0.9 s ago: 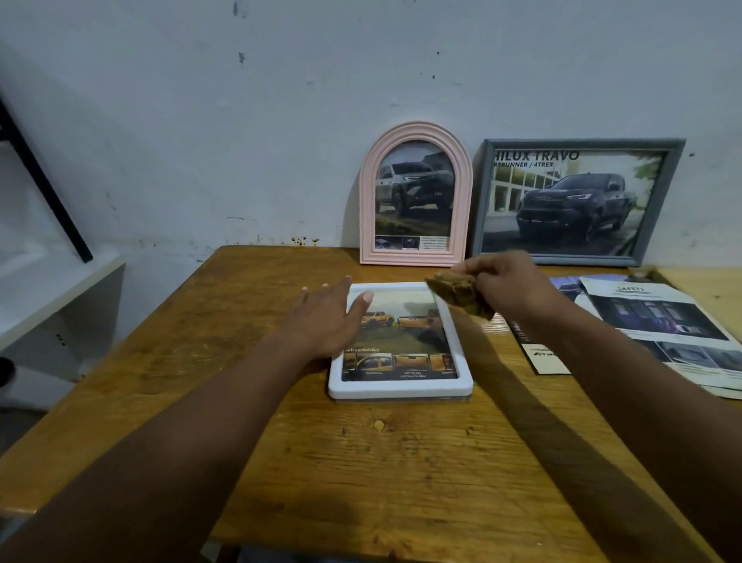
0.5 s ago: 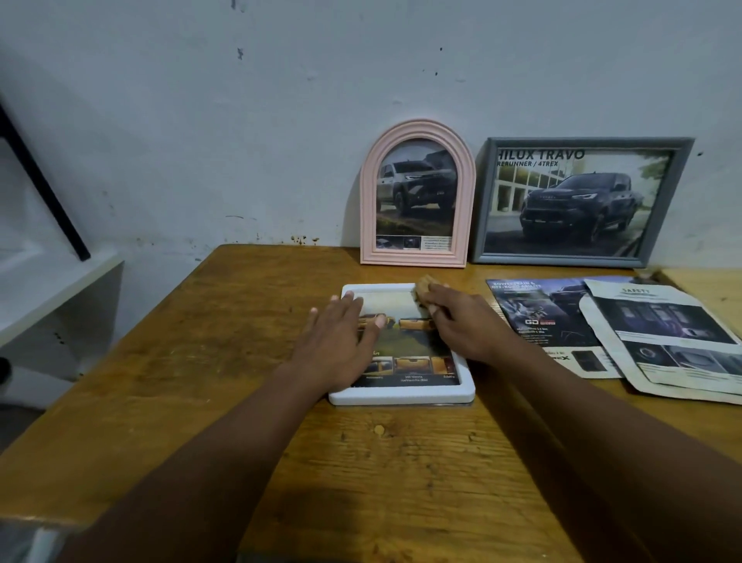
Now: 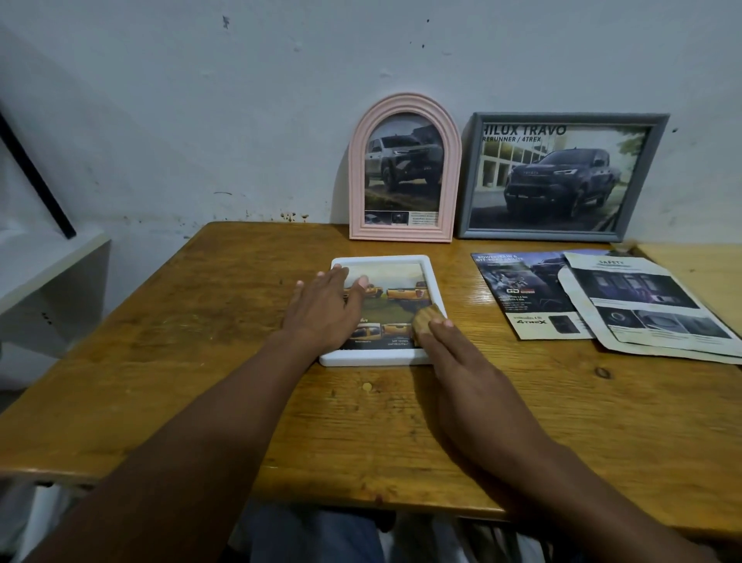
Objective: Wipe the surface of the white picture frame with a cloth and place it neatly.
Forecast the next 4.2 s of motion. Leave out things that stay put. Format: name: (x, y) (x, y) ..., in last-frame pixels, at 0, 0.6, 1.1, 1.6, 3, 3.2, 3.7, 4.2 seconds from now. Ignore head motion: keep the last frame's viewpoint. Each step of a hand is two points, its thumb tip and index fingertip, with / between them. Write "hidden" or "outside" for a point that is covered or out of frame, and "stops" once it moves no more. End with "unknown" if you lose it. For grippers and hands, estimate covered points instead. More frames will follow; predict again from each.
white picture frame: (383, 310) (381, 309) (383, 310) (381, 313) (388, 313) (387, 312) (387, 309) (374, 284)
brown cloth: (427, 322) (363, 345) (367, 348) (355, 279) (450, 280) (472, 325) (494, 348) (494, 348)
left hand: (362, 279)/(347, 267) (353, 255)/(354, 274) (371, 353)/(371, 311) (361, 278)/(336, 253) (368, 274)/(345, 259) (366, 269)/(345, 252) (349, 278)/(326, 266) (355, 256)/(339, 236)
right hand: (435, 384)/(419, 325) (402, 295)/(390, 268) (408, 295)/(419, 278) (405, 298)/(416, 281) (457, 271)/(450, 272) (479, 319)/(472, 317) (419, 291)/(432, 269) (401, 267)/(415, 242)

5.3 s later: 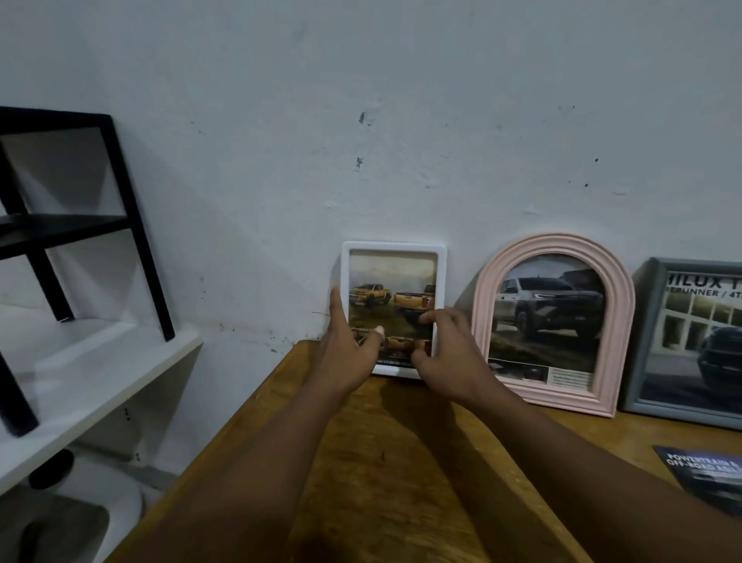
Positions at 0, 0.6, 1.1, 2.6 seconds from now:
left hand: (380, 328)/(335, 283) (509, 420)/(483, 350) outside outside
right hand: (410, 349)/(419, 312) (600, 432)/(595, 397) outside outside

